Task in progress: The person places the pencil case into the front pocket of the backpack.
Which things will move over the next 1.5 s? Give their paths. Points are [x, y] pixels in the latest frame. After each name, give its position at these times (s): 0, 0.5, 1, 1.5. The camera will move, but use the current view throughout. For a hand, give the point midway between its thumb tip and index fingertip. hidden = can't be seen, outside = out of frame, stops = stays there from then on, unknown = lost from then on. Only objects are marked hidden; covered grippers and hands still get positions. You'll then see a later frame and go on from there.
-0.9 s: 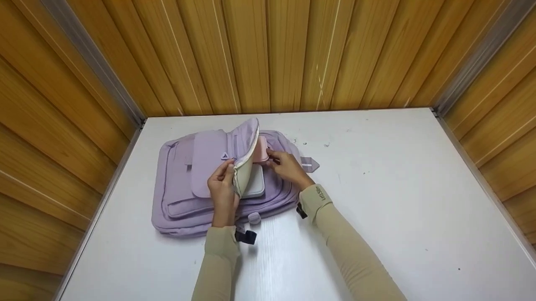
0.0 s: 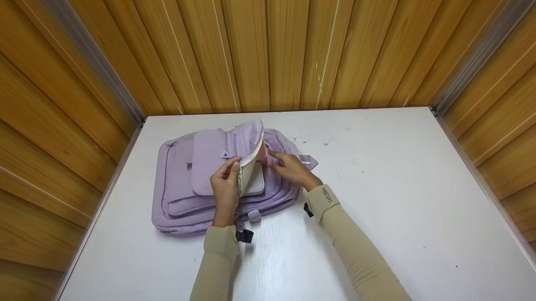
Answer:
left hand: [243, 162] [256, 168] [276, 178] [282, 190]
right hand: [273, 160] [292, 157] [310, 158] [325, 159]

